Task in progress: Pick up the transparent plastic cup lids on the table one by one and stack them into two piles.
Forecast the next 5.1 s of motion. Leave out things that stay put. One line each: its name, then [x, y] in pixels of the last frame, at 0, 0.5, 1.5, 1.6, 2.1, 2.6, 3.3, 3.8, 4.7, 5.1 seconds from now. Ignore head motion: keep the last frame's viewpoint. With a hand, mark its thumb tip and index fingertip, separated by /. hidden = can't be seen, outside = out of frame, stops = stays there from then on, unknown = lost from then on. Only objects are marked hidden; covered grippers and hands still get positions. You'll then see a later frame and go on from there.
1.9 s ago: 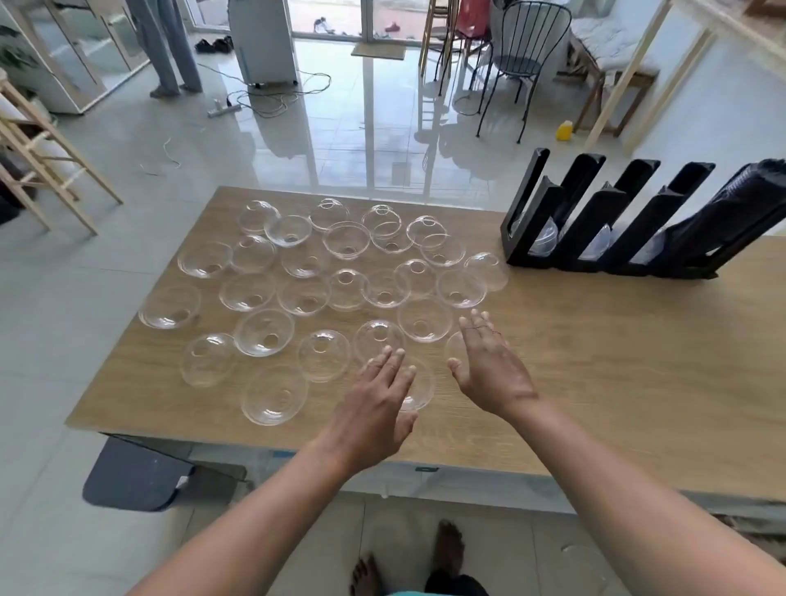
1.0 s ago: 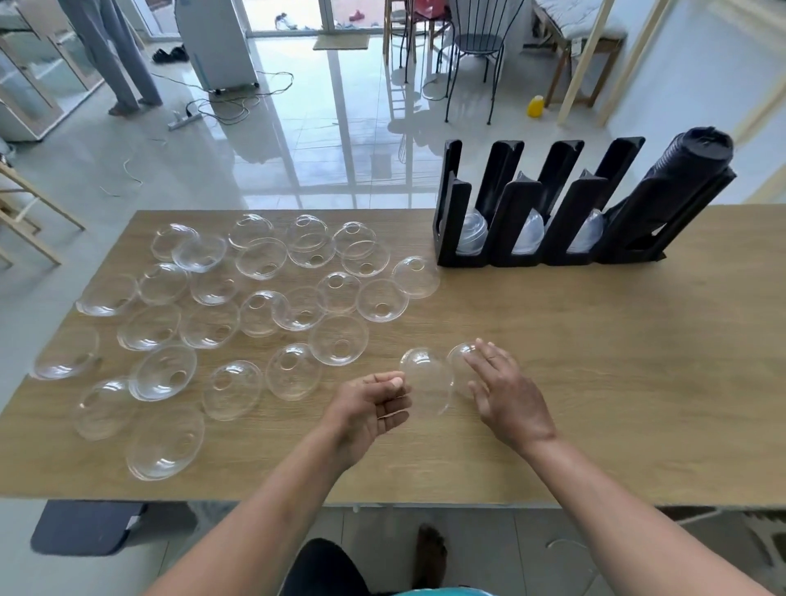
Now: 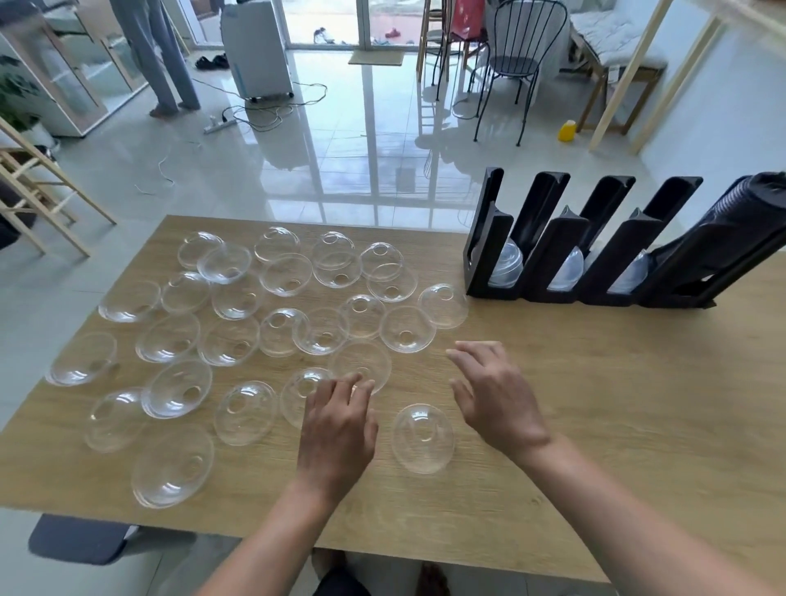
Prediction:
clear plastic dome lid: [361, 365] [377, 367] [395, 367] [397, 369] [404, 370] [420, 424] [419, 430] [419, 430] [419, 430] hidden
clear plastic dome lid: [407, 329] [423, 343] [494, 346] [495, 343] [519, 395] [514, 402] stops
clear plastic dome lid: [306, 394] [306, 394] [306, 394] [306, 394] [306, 394] [306, 394] [328, 407] [330, 418] [372, 394] [422, 427]
clear plastic dome lid: [361, 316] [361, 316] [361, 316] [361, 316] [361, 316] [361, 316] [361, 316] [376, 331] [457, 344] [519, 385]
left hand: [369, 414]/[369, 385] [368, 388]/[371, 386] [417, 381]/[383, 339] [420, 389]/[386, 340] [428, 396]/[393, 341] [447, 452]/[414, 381] [344, 435]/[319, 387] [347, 446]/[319, 397] [394, 424]/[358, 371] [442, 457]/[413, 392]
right hand: [452, 383]/[445, 355] [439, 356]/[440, 359] [474, 367]/[502, 333] [477, 362]/[504, 331] [503, 424]/[526, 366] [489, 428]/[521, 371] [374, 349]/[372, 310] [387, 346]/[370, 312] [447, 374]/[450, 318] [509, 411]/[514, 351]

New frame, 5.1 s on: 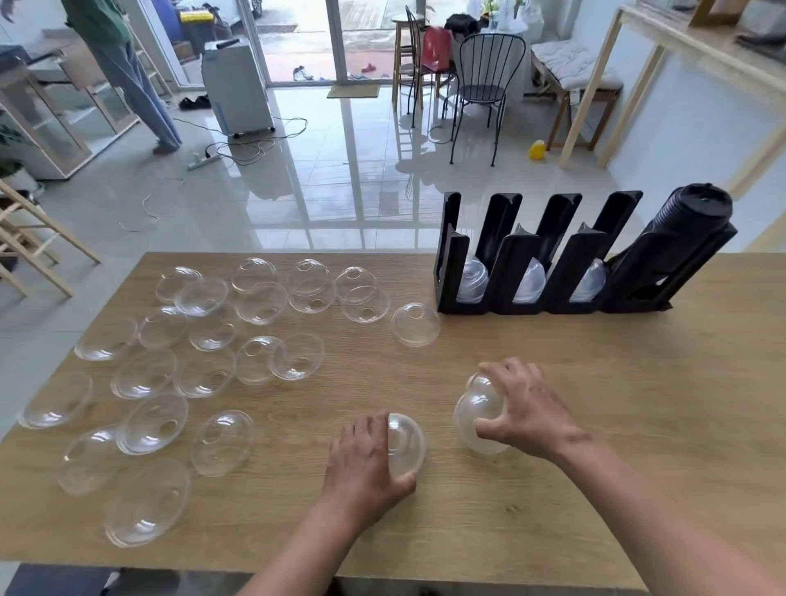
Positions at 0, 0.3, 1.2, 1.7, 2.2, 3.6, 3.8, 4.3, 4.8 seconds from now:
clear plastic dome lid: [486, 396] [476, 414] [472, 416] [472, 416] [472, 416] hidden hidden hidden hidden
clear plastic dome lid: [147, 503] [147, 503] [147, 503] [157, 501] [196, 492] [374, 395] [372, 407] [381, 440] [395, 431]
clear plastic dome lid: [222, 442] [222, 442] [222, 442] [231, 441] [275, 441] [470, 419] [471, 418] [470, 415] [468, 409]
left hand: [415, 473]/[386, 411] [415, 470]/[376, 395] [169, 504]/[105, 479] [189, 506]/[108, 472] [227, 503]/[151, 453] [406, 419]/[355, 367] [405, 436]/[354, 388] [408, 465]/[366, 414] [415, 459]/[372, 405]
right hand: [476, 422]/[479, 364] [458, 439]/[471, 382] [224, 466]/[221, 406] [230, 475]/[211, 431] [269, 469]/[252, 420] [459, 441]/[469, 390] [459, 438]/[475, 385] [456, 434]/[472, 381] [453, 426]/[472, 376]

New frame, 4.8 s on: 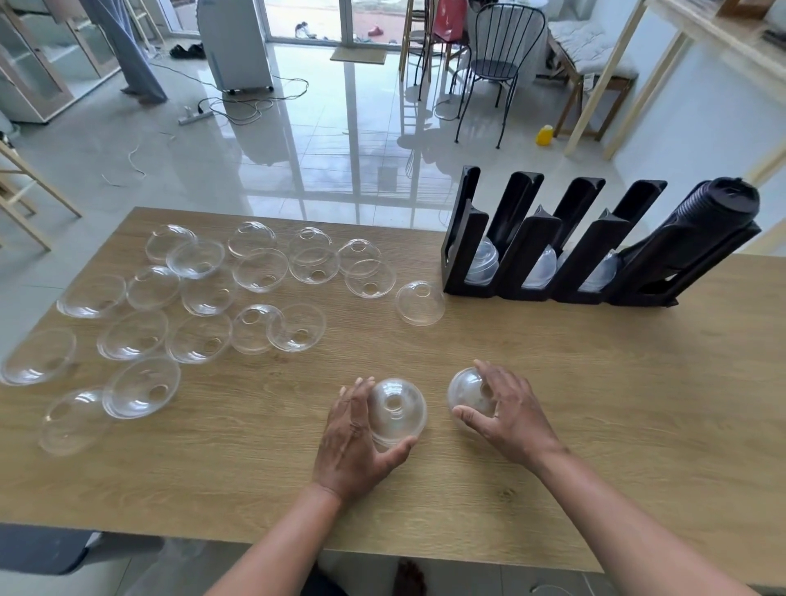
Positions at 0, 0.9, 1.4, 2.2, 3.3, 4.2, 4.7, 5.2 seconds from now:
clear plastic dome lid: [395, 409] [420, 378] [412, 382] [412, 382] [412, 382] hidden hidden hidden
clear plastic dome lid: [141, 387] [141, 387] [141, 387] [177, 385] [230, 414] [410, 381] [409, 381] [400, 379]
clear plastic dome lid: [296, 328] [296, 328] [296, 328] [265, 361] [290, 385] [479, 377] [471, 388] [473, 389]
left hand: [416, 439]/[374, 382] [439, 402]/[418, 349] [316, 398]/[308, 377] [171, 417]/[169, 415] [245, 447]/[223, 386] [423, 410]/[409, 352] [420, 412]/[402, 349] [416, 419]/[378, 335]
right hand: [456, 408]/[478, 359] [454, 410]/[485, 367] [453, 389]/[481, 347] [274, 366]/[274, 359] [282, 409]/[297, 357] [467, 404]/[496, 344] [452, 416]/[479, 358] [444, 411]/[480, 346]

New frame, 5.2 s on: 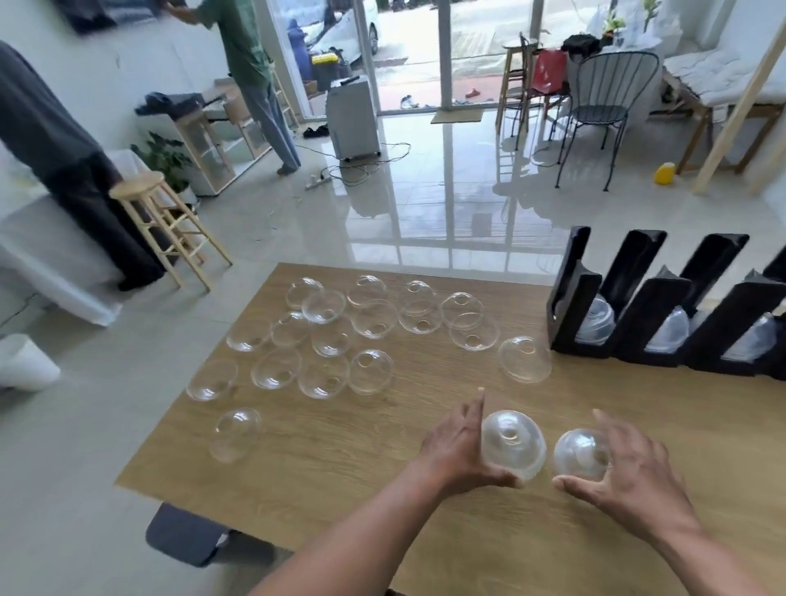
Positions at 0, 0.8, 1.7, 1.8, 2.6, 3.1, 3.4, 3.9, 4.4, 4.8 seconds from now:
clear plastic dome lid: [235, 434] [235, 434] [291, 436] [301, 439] [411, 427] [512, 447] stops
clear plastic dome lid: [370, 371] [370, 371] [380, 391] [381, 391] [491, 379] [603, 449] [579, 456] [589, 458] stops
left hand: [522, 482]/[480, 389] [231, 440]/[192, 425] [294, 462]/[281, 413] [302, 466]/[290, 416] [426, 460]/[402, 395] [537, 477]/[509, 406] [533, 483]/[482, 392] [365, 457]/[351, 429] [290, 416]/[284, 391] [276, 400]/[272, 368]
right hand: [552, 478]/[593, 412] [345, 386]/[349, 349] [361, 406]/[375, 373] [360, 409]/[373, 365] [472, 405]/[494, 348] [590, 470]/[615, 412] [564, 478]/[585, 414] [491, 407]/[504, 368] [354, 403]/[348, 362] [342, 399]/[335, 402]

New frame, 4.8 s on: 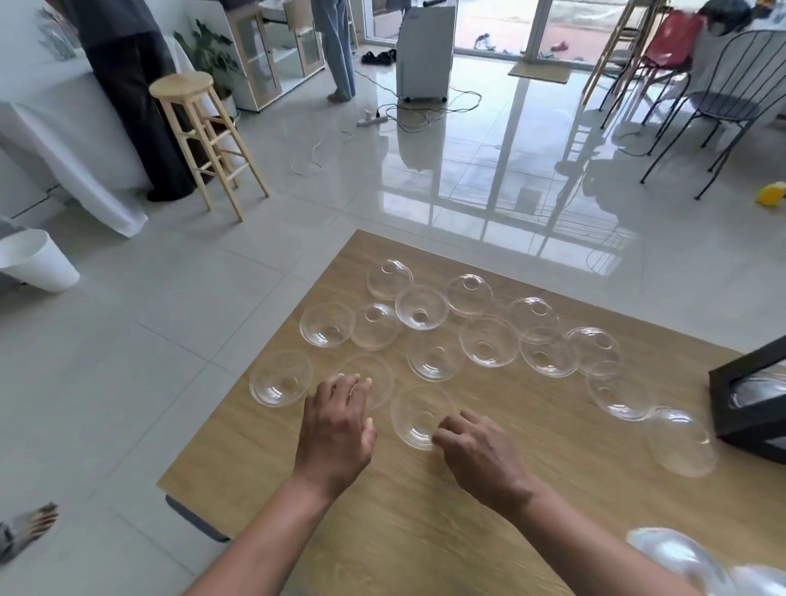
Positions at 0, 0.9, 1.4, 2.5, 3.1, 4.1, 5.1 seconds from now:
clear plastic dome lid: [365, 381] [365, 381] [455, 461] [697, 586] [674, 573] stops
clear plastic dome lid: [424, 418] [535, 482] [532, 475] outside outside outside outside
clear plastic dome lid: [621, 394] [621, 394] [621, 394] [621, 394] [621, 394] [621, 394] [563, 450]
clear plastic dome lid: [682, 441] [682, 441] [682, 441] [682, 441] [682, 441] [673, 429] [662, 465]
left hand: [365, 428]/[365, 386] [430, 451]/[416, 417] [462, 511]/[456, 424] outside/[709, 535] outside/[659, 489] [520, 451]/[523, 426] [551, 447]/[553, 432]
right hand: [449, 447]/[441, 450] [530, 467]/[558, 450] [507, 497]/[538, 436] outside outside [658, 434]/[677, 429] [648, 478]/[679, 443]

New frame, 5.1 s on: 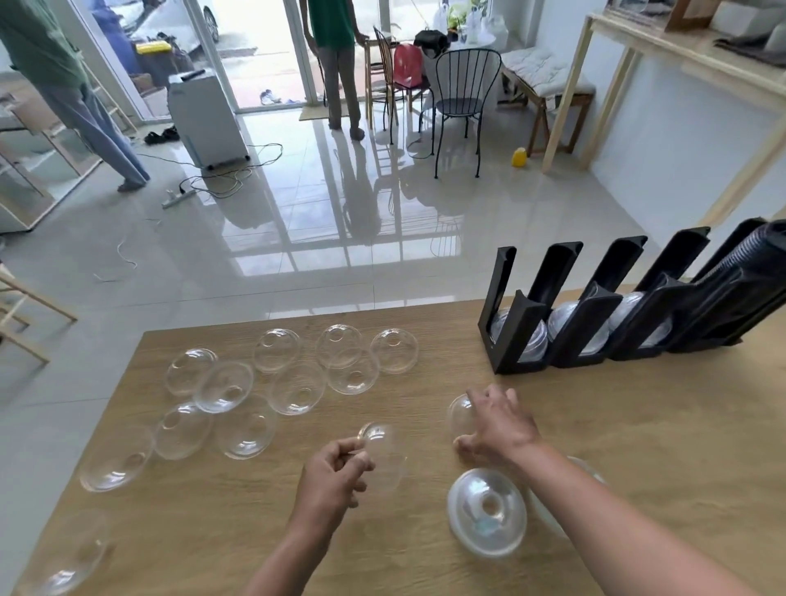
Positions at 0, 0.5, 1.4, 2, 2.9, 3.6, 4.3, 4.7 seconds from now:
clear plastic dome lid: [382, 456] [374, 484] [497, 503] [478, 491] stops
clear plastic dome lid: [470, 418] [477, 393] [579, 469] [562, 473] [573, 477] stops
clear plastic dome lid: [296, 388] [296, 388] [296, 388] [296, 388] [296, 388] [295, 505] [298, 524] [369, 516]
clear plastic dome lid: [351, 374] [351, 374] [351, 374] [351, 374] [348, 375] [364, 452] [346, 480] [452, 420]
left hand: [364, 463]/[362, 448] [392, 504]/[352, 439] [519, 540]/[503, 456] [469, 497]/[438, 420] [300, 426]/[301, 415] [271, 513]/[277, 521] [321, 555]/[291, 475] [394, 550]/[354, 467]
right hand: [454, 439]/[468, 396] [466, 420]/[479, 371] [565, 499]/[594, 434] [535, 481]/[594, 424] [357, 397]/[349, 381] [385, 442]/[379, 436] [340, 517]/[341, 447] [438, 468]/[452, 382]

